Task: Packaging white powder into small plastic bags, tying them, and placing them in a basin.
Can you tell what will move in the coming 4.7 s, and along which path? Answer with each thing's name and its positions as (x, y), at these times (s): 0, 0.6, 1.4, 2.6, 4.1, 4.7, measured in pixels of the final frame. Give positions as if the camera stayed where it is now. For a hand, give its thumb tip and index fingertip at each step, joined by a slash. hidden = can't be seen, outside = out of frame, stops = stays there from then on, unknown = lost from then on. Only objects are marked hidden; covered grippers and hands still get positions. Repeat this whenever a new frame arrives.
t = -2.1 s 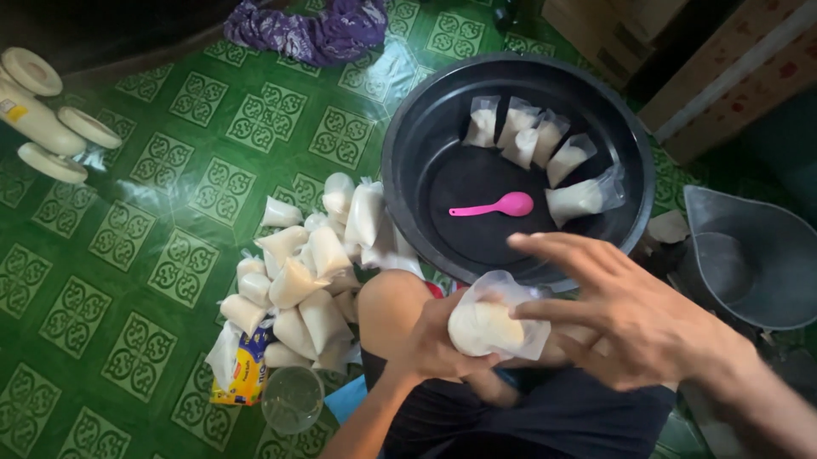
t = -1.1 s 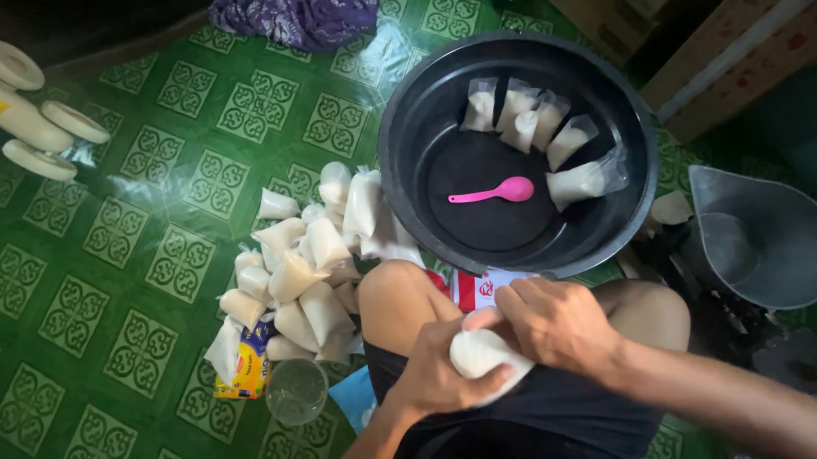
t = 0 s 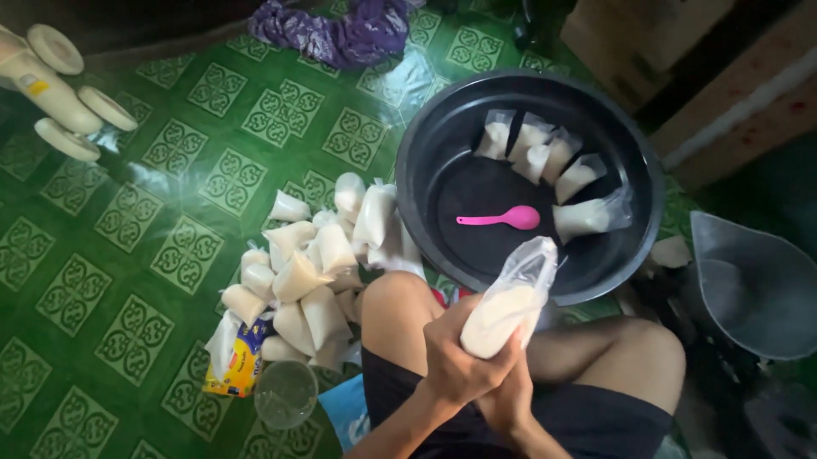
small clear plastic bag of white powder: (506, 310) (514, 351) (488, 336) (391, 300) (390, 297) (406, 299)
left hand: (518, 337)/(499, 299) (506, 408)/(516, 359) (502, 372)/(497, 321) (385, 286)/(378, 284) (391, 276)/(383, 246) (396, 265)/(392, 262)
right hand: (519, 343)/(495, 320) (506, 291)/(476, 273) (476, 343)/(497, 272) (383, 282)/(418, 282) (409, 273)/(408, 272) (399, 289)/(411, 279)

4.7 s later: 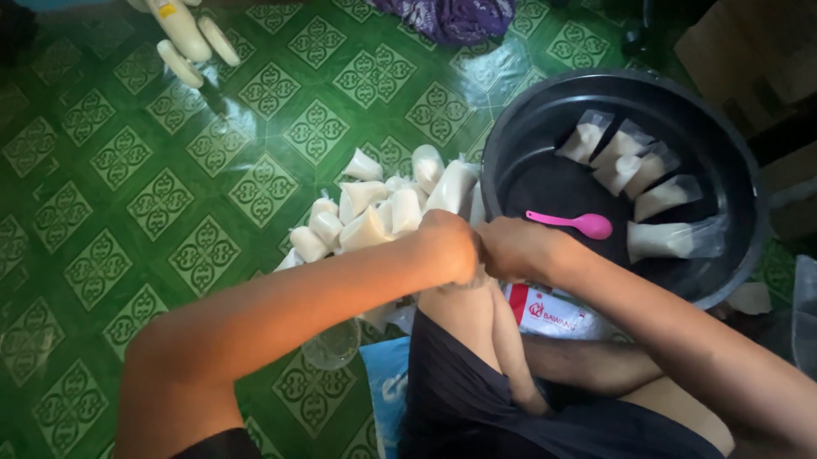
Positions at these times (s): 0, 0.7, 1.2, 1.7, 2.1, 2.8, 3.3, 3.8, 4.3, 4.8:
left hand: (462, 244)/(457, 241) (455, 264)/(446, 265) (455, 256)/(448, 266) (447, 267)/(445, 279) (456, 283)/(445, 254) (450, 276)/(443, 274) (457, 270)/(446, 267) (455, 264)/(448, 275) (451, 268)/(448, 279) (470, 273)/(458, 287)
right hand: (475, 265)/(487, 258) (476, 273)/(491, 268) (476, 270)/(492, 271) (518, 275)/(511, 271) (485, 270)/(493, 273) (473, 269)/(497, 273) (479, 266)/(488, 261) (496, 264)/(495, 269) (489, 265)/(504, 279) (491, 278)/(506, 308)

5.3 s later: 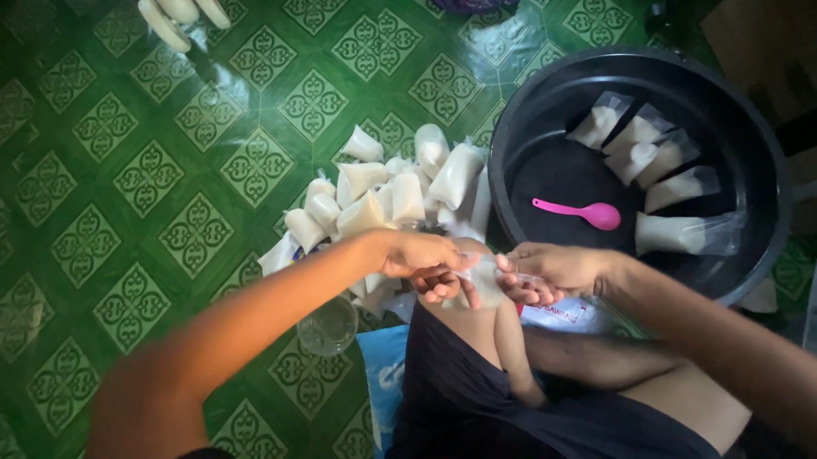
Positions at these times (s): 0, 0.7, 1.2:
small clear plastic bag of white powder: (476, 282) (483, 284) (488, 300)
left hand: (475, 266)/(477, 303) (473, 280)/(482, 316) (495, 318)/(497, 347)
right hand: (491, 261)/(516, 282) (506, 288)/(499, 315) (509, 321)/(501, 344)

